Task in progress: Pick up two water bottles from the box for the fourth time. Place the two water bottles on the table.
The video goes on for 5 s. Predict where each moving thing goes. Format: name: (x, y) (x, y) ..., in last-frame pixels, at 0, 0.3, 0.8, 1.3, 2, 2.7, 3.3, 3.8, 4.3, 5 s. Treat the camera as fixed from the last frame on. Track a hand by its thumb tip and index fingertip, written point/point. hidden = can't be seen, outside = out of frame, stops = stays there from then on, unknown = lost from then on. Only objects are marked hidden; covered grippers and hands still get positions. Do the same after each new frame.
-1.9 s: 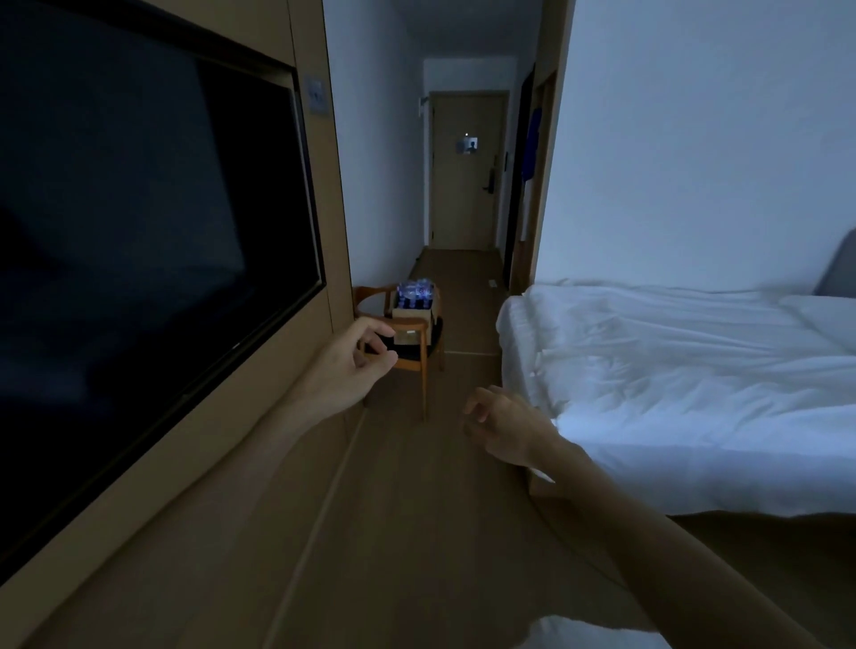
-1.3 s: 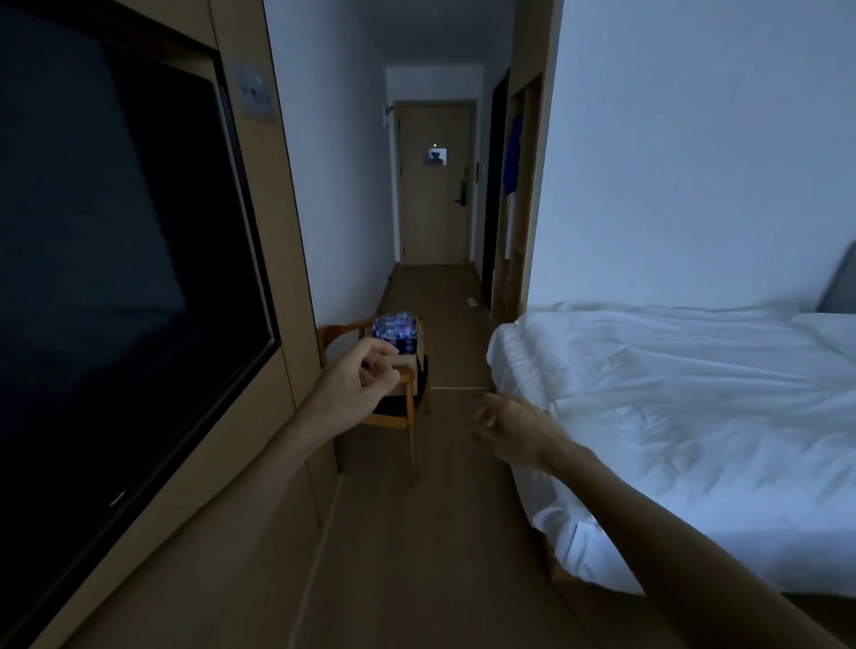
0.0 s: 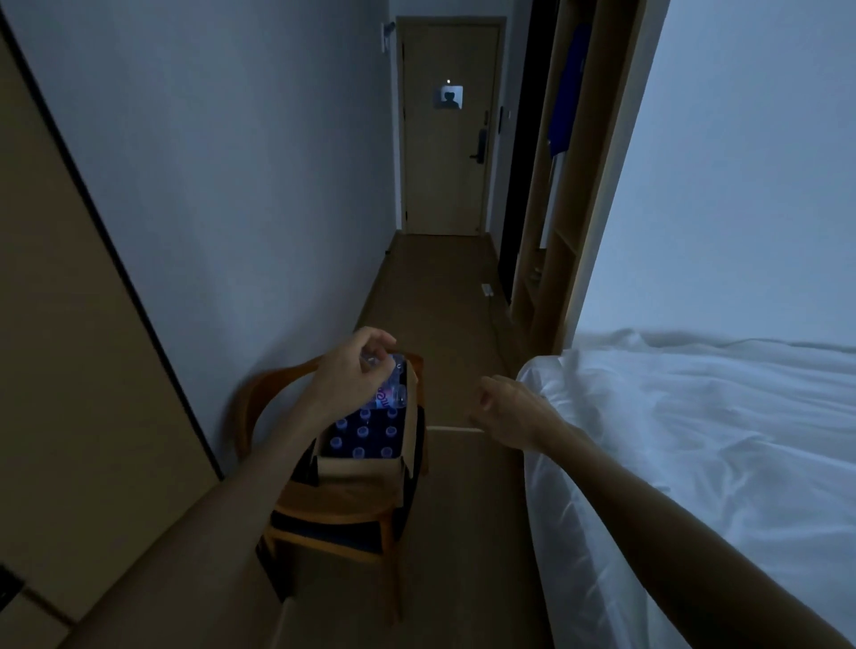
clear water bottle with purple lettering: (385, 397) (385, 397) (385, 397) (385, 397) (385, 397) (378, 391) (384, 387) (383, 383) (386, 401) (512, 567)
clear water bottle with purple lettering: (393, 380) (393, 380) (393, 380) (393, 380) (393, 380) (376, 399) (385, 395) (373, 382) (351, 410) (335, 559)
left hand: (393, 359)/(396, 345) (400, 318)/(402, 308) (392, 316)/(392, 311) (347, 357)/(347, 360) (350, 386)/(342, 395) (347, 390)/(349, 391) (355, 388)/(357, 395) (360, 394)/(368, 390) (366, 416)/(377, 411) (527, 578)/(543, 594)
right hand: (465, 411)/(473, 402) (443, 355)/(448, 353) (430, 324)/(433, 326) (390, 340)/(389, 340) (357, 347)/(358, 351) (337, 380)/(330, 387) (352, 377)/(348, 380) (343, 365)/(346, 360) (324, 389)/(323, 385) (295, 517)/(291, 503)

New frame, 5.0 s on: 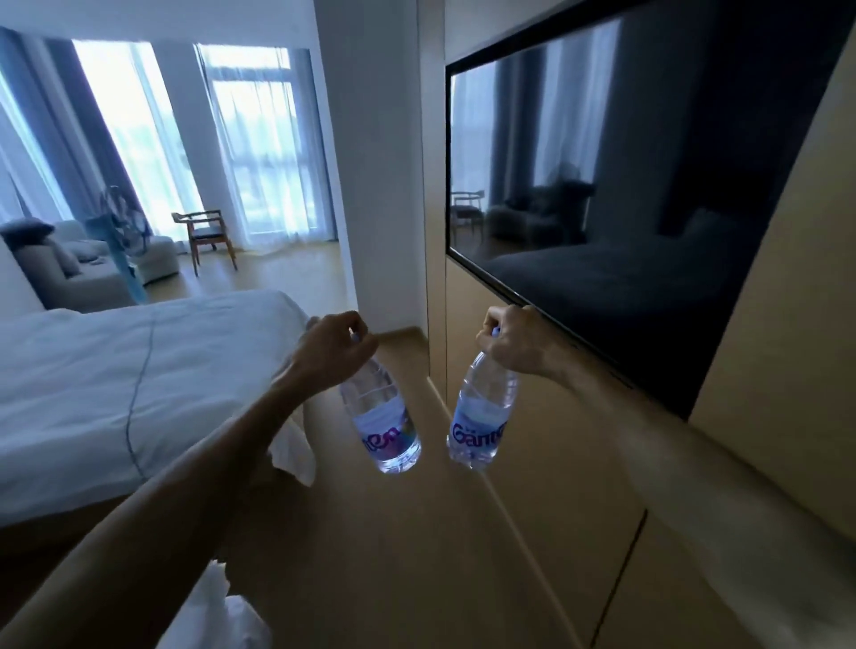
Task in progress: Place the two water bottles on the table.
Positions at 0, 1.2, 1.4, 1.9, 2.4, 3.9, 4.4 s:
clear water bottle with purple lettering: (379, 413) (316, 251) (313, 241) (315, 224) (308, 215) (269, 199) (265, 190)
clear water bottle with purple lettering: (481, 408) (367, 248) (361, 237) (354, 221) (343, 214) (293, 196) (286, 190)
left hand: (374, 331)/(367, 342) (305, 205)/(302, 210) (305, 199)/(303, 204) (309, 190)/(307, 192) (303, 185)/(302, 186) (264, 177)/(264, 179) (261, 172)/(260, 174)
right hand: (482, 337)/(492, 345) (358, 207)/(362, 209) (353, 200)/(357, 201) (347, 190)/(350, 191) (335, 186)/(337, 187) (287, 178)/(289, 177) (282, 173)/(284, 174)

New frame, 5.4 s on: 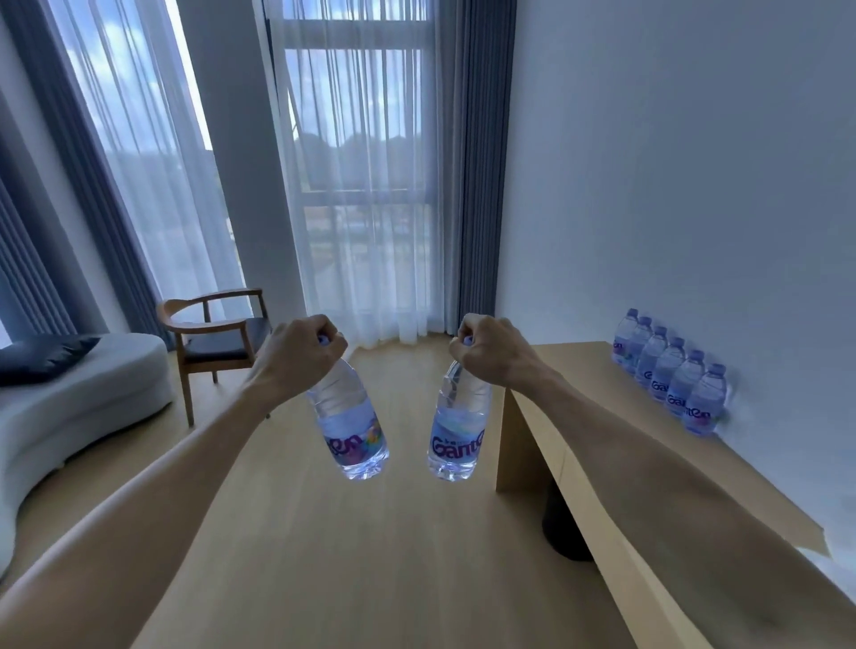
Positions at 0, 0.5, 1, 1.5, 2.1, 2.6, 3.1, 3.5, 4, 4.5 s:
clear water bottle with purple lettering: (348, 418) (420, 321) (498, 296) (546, 287) (574, 292) (593, 309) (595, 312) (599, 315) (599, 313) (591, 298)
clear water bottle with purple lettering: (460, 418) (487, 324) (553, 298) (587, 289) (596, 290) (604, 304) (605, 306) (607, 308) (606, 308) (600, 304)
left hand: (336, 337)/(334, 350) (420, 274)/(416, 282) (502, 264)/(497, 269) (552, 261)/(547, 267) (593, 287)/(588, 287) (610, 312)/(605, 309) (607, 318)/(609, 316) (602, 323)/(613, 316) (601, 322)/(613, 315) (626, 290)/(633, 287)
right hand: (453, 345)/(463, 350) (499, 286)/(505, 291) (569, 275)/(573, 279) (607, 276)/(609, 280) (625, 298)/(625, 300) (616, 320)/(625, 322) (609, 323)/(626, 325) (612, 328)/(624, 322) (609, 327)/(622, 322) (635, 318)/(650, 321)

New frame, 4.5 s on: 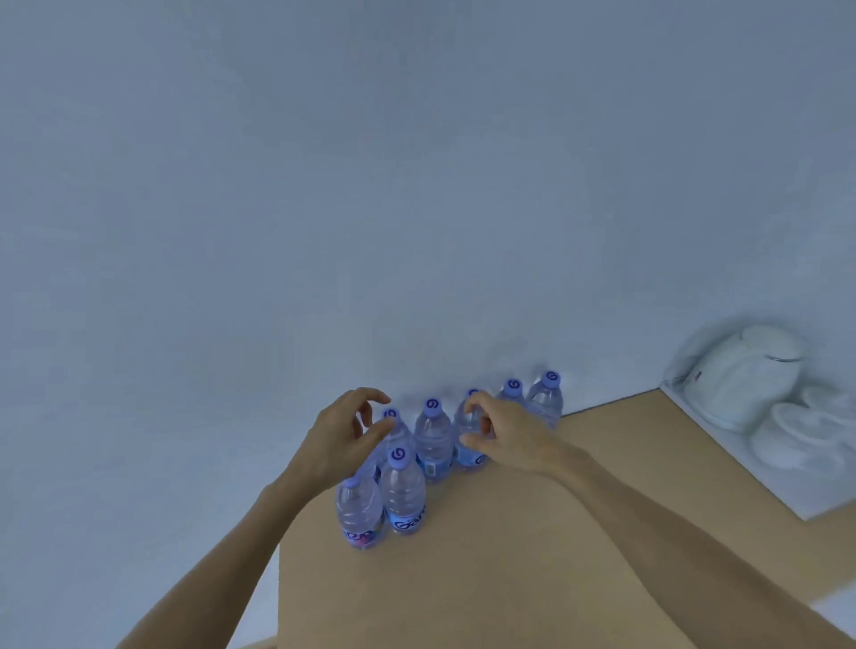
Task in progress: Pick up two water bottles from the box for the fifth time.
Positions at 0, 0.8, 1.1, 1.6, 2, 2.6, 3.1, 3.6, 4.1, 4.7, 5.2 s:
left hand: (392, 421)/(391, 404) outside outside unknown
right hand: (462, 436)/(468, 416) outside unknown

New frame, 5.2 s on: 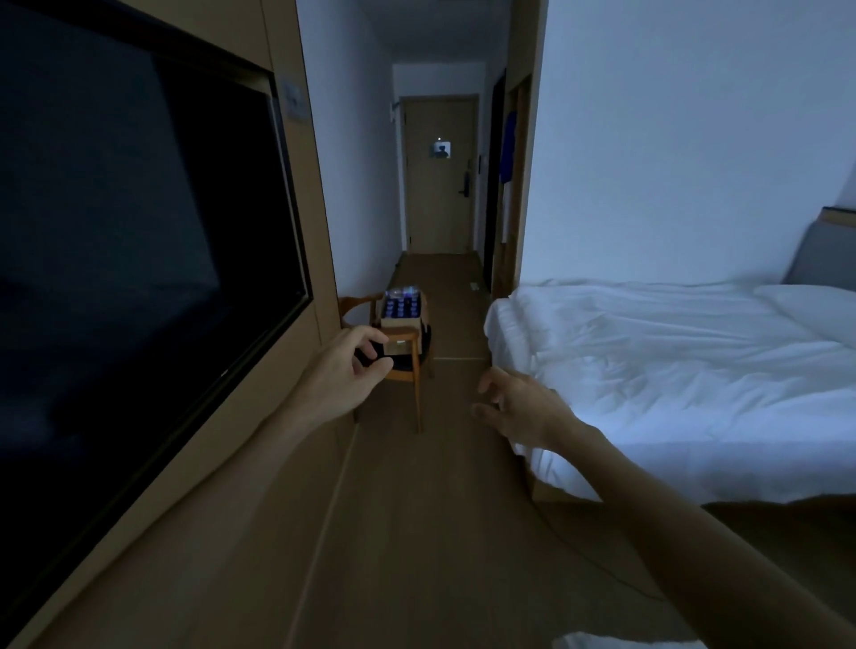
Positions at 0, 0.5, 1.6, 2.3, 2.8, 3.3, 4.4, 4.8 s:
left hand: (390, 359)/(390, 343) (416, 279)/(415, 270) (418, 249)/(419, 244) (415, 249)/(415, 247) (396, 259)/(396, 261) (391, 273)/(390, 274) (381, 269)/(378, 277) (377, 269)/(378, 275)
right hand: (473, 406)/(480, 390) (462, 318)/(466, 309) (451, 268)/(454, 264) (438, 259)/(439, 261) (421, 271)/(423, 273) (404, 281)/(402, 281) unknown

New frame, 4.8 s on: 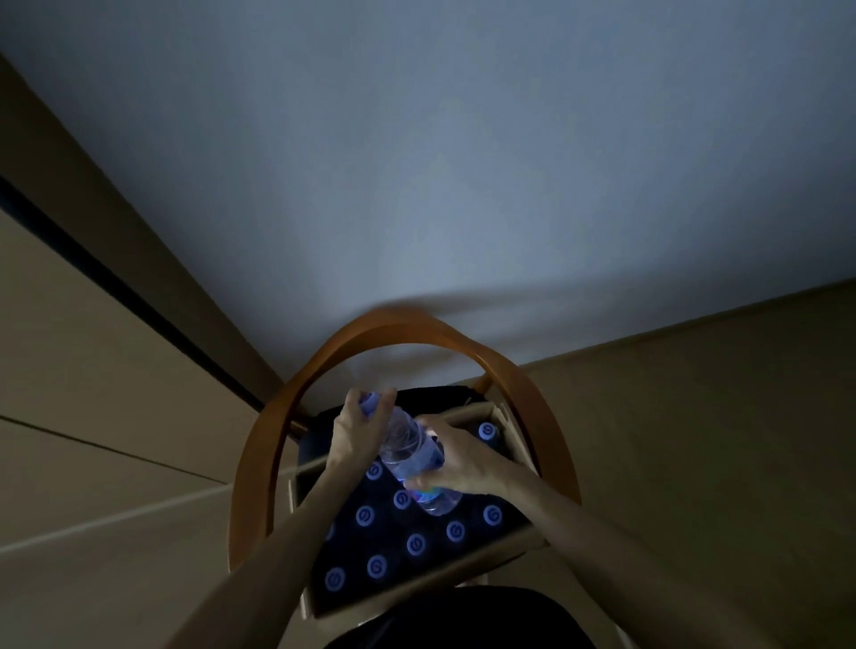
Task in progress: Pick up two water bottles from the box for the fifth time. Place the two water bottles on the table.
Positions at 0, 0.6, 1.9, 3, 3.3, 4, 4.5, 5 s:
clear water bottle with rainbow label: (412, 456) (404, 471) (303, 532) hidden hidden hidden hidden hidden
clear water bottle with blue barcode label: hidden (503, 459) (426, 454) hidden hidden hidden hidden hidden
left hand: (389, 389)/(378, 406) (372, 395)/(364, 415) (232, 461)/(223, 491) unknown
right hand: (409, 481)/(414, 430) (503, 482)/(496, 467) (414, 426)/(414, 404) unknown

